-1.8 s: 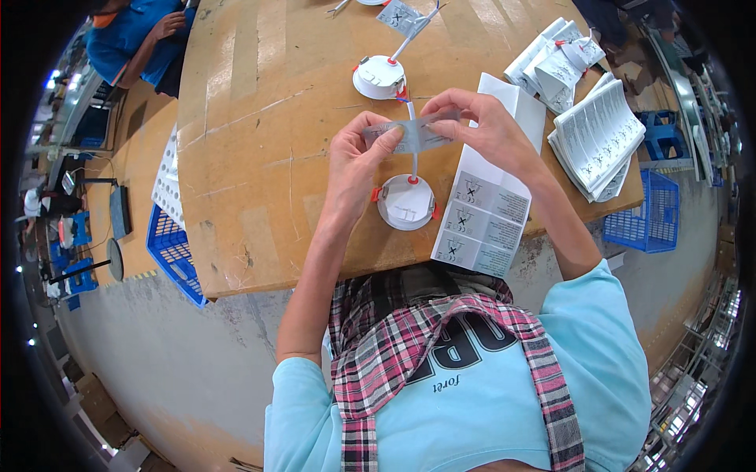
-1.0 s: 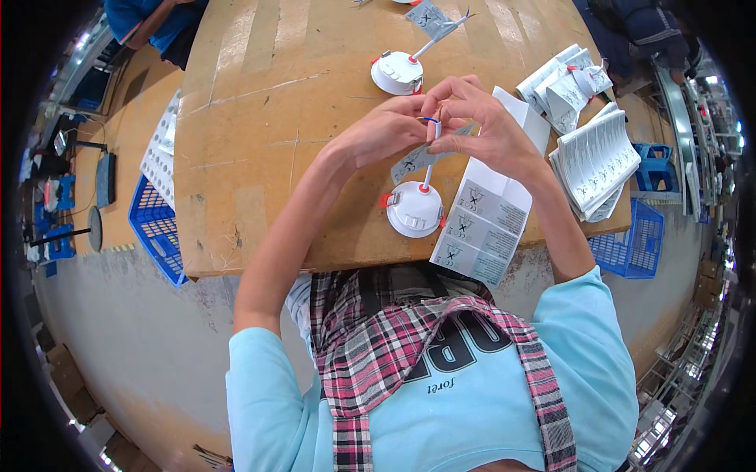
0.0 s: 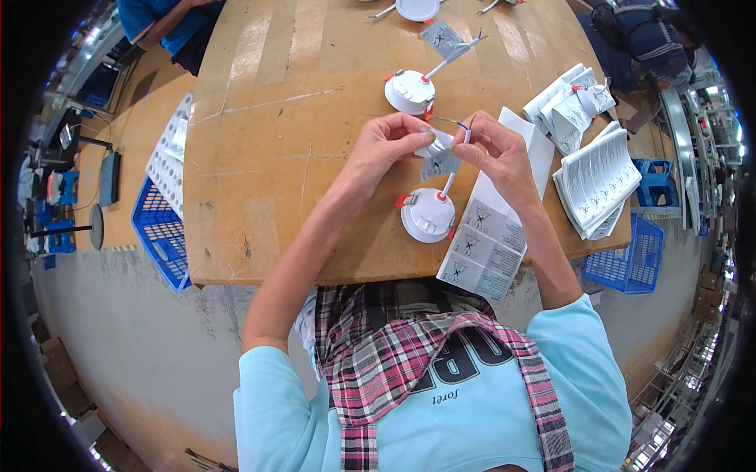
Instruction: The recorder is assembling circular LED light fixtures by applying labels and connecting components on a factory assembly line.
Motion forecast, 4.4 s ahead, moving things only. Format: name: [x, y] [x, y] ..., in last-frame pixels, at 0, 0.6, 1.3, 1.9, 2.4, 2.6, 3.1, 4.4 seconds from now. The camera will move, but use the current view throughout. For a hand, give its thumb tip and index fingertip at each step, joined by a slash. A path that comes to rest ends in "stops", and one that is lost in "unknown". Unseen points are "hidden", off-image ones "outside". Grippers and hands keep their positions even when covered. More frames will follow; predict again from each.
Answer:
silver printed label: [438, 157] [485, 164] [467, 185] [464, 176] [462, 153] [461, 152] [458, 150] [456, 167]
left hand: [430, 137]/[430, 136] [478, 144]/[465, 143] [450, 157]/[429, 121] [452, 175]/[441, 166] [451, 144]/[444, 144] [448, 142]/[441, 143] [445, 141]/[438, 143] [493, 130]/[514, 138]
right hand: [456, 153]/[460, 149] [467, 172]/[479, 153] [474, 184]/[477, 175] [477, 180]/[478, 166] [475, 156]/[477, 152] [474, 154]/[476, 151] [472, 150]/[472, 147] [476, 161]/[481, 153]

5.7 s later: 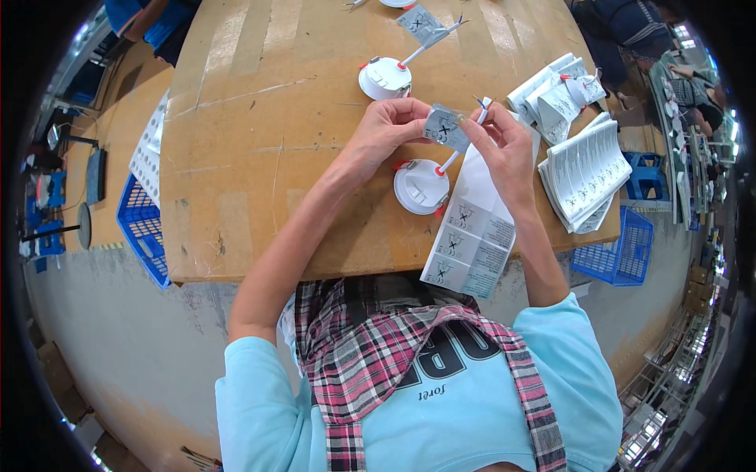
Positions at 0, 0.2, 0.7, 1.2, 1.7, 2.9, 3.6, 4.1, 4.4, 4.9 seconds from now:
silver printed label: [446, 127] [447, 127] [446, 127] [439, 127] [434, 132] [432, 123] [431, 122] [432, 123] [431, 123] [426, 120]
left hand: [432, 121]/[440, 121] [430, 120]/[438, 120] [432, 126]/[438, 122] [427, 126]/[434, 122] [419, 126]/[425, 124] [417, 123]/[420, 116] [417, 125]/[420, 115] [419, 126]/[424, 116] [423, 122]/[423, 120] [416, 114]/[414, 117]
right hand: [463, 124]/[470, 128] [462, 122]/[466, 125] [461, 122]/[464, 125] [450, 120]/[459, 125] [446, 148]/[459, 144] [446, 108]/[447, 118] [442, 105]/[447, 119] [438, 109]/[449, 124] stops

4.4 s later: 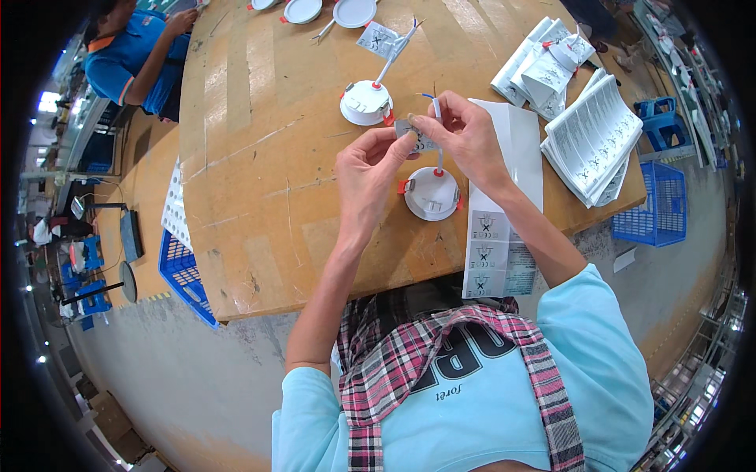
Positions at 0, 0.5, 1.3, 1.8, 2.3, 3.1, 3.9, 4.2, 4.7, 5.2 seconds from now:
white round LED downlight with red clips: [431, 194] [421, 190] [428, 192] [423, 185] [420, 187] [403, 197] [391, 202] [399, 197] [387, 200] [383, 199]
silver printed label: [416, 135] [410, 133] [408, 138] [406, 135] [409, 136] [403, 134] [383, 140] [390, 135] [383, 138] [356, 126]
left hand: [405, 137]/[408, 133] [398, 131]/[398, 132] [395, 129]/[388, 144] [395, 127]/[387, 143] [396, 125]/[389, 141] [388, 121]/[387, 136] [397, 146]/[390, 125] [374, 138]/[380, 138] [358, 132]/[365, 133] [381, 172]/[389, 175]
right hand: [416, 120]/[436, 129] [412, 121]/[432, 127] [418, 123]/[424, 124] [418, 124]/[430, 115] [422, 126]/[422, 117] [415, 121]/[414, 135] [401, 128]/[404, 141] [406, 123]/[406, 134] [402, 120]/[399, 133] [418, 96]/[396, 104]

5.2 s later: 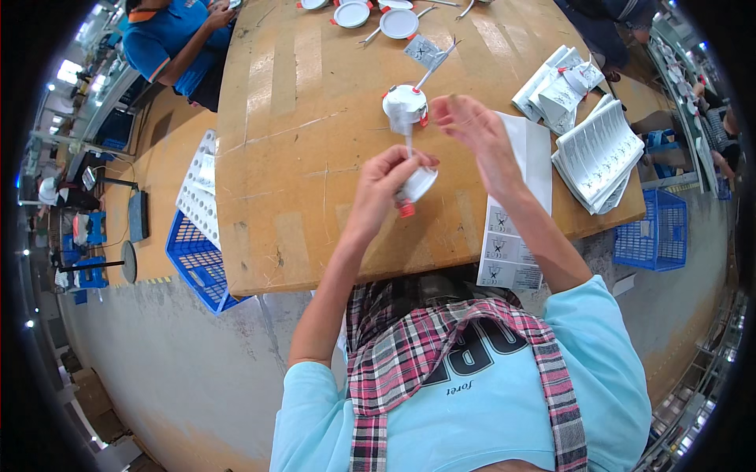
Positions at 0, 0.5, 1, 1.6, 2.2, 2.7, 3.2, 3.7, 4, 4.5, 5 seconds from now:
white round LED downlight with red clips: [417, 185] [387, 238] [393, 186] [396, 208] [387, 206] [378, 180] [382, 186] [387, 203] [388, 202] [389, 211] [388, 200]
silver printed label: [400, 119] [416, 159] [421, 147] [418, 159] [404, 153] [398, 135] [402, 140] [389, 151] [388, 149] [388, 154] [380, 150]
left hand: [419, 161]/[424, 165] [375, 199]/[371, 214] [397, 157]/[396, 154] [396, 155]/[401, 162] [382, 152]/[390, 161] [386, 153]/[385, 156] [396, 159]/[379, 149] [401, 150]/[392, 155] [405, 150]/[395, 151] [404, 155]/[397, 155] [395, 146]/[395, 152]
right hand: [459, 98]/[437, 105] [413, 146]/[401, 145] [417, 135]/[412, 133] [420, 148]/[418, 146] [416, 139]/[406, 136] [427, 132]/[421, 119] [420, 145]/[418, 150] [414, 153]/[413, 153] [416, 148]/[413, 148] [417, 137]/[412, 142] [422, 126]/[420, 141]

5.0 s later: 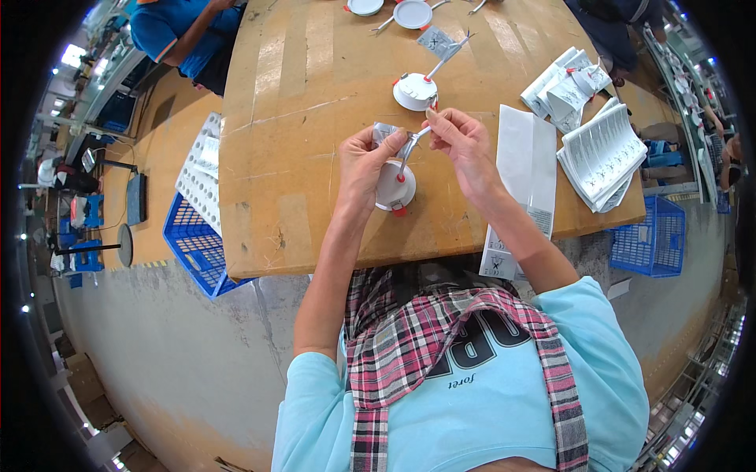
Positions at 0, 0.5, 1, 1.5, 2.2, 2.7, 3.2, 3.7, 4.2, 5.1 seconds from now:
white round LED downlight with red clips: [395, 186] [403, 172] [407, 218] [411, 197] [412, 200] [422, 172] [394, 179] [339, 98] [278, 2] [278, 2]
silver printed label: [389, 137] [398, 112] [426, 143] [426, 144] [445, 152] [435, 130] [406, 122] [340, 54] hidden hidden
left hand: [404, 133]/[404, 140] [416, 151]/[415, 155] [395, 163]/[403, 197] [401, 145]/[417, 169] [424, 161]/[428, 172] [453, 179]/[426, 133] [390, 135]/[386, 123] [346, 112]/[334, 83] [427, 96]/[399, 59] [432, 109]/[411, 75]
right hand: [433, 114]/[430, 129] [442, 100]/[428, 112] [424, 147]/[414, 140] [429, 136]/[418, 133] [424, 118]/[421, 130] [436, 109]/[433, 121] [433, 108]/[428, 119] [452, 113]/[443, 115] [628, 228]/[604, 216] [653, 463]/[628, 456]

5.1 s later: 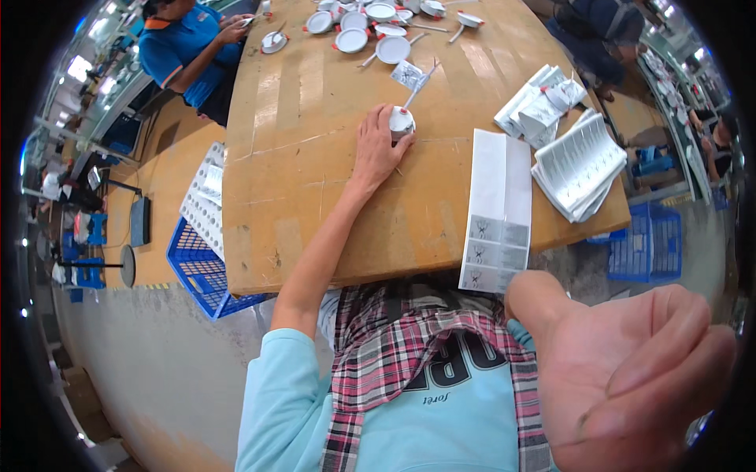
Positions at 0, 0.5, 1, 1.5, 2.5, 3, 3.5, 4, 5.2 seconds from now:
white round LED downlight with tagged cable: [399, 123] [401, 126] [404, 125] [395, 126] [343, 109] [335, 101] stops
white round LED downlight with red clips: [392, 50] [392, 50] [392, 50] [392, 50] [392, 50] [418, 65] [404, 136] [412, 154] [396, 153]
left hand: [415, 139]/[394, 109] [418, 141]/[398, 111] [414, 139]/[395, 109] [412, 140]/[393, 108] [355, 118]/[330, 96] [357, 115]/[327, 89] [408, 144]/[404, 123] [429, 174]/[412, 135] [411, 172]/[387, 130]
right hand: [620, 447]/[590, 440] outside outside [666, 439]/[670, 431] [416, 96]/[420, 72] [410, 73]/[426, 57] [440, 107]/[431, 100] [440, 99]/[421, 104] [466, 118]/[464, 112]

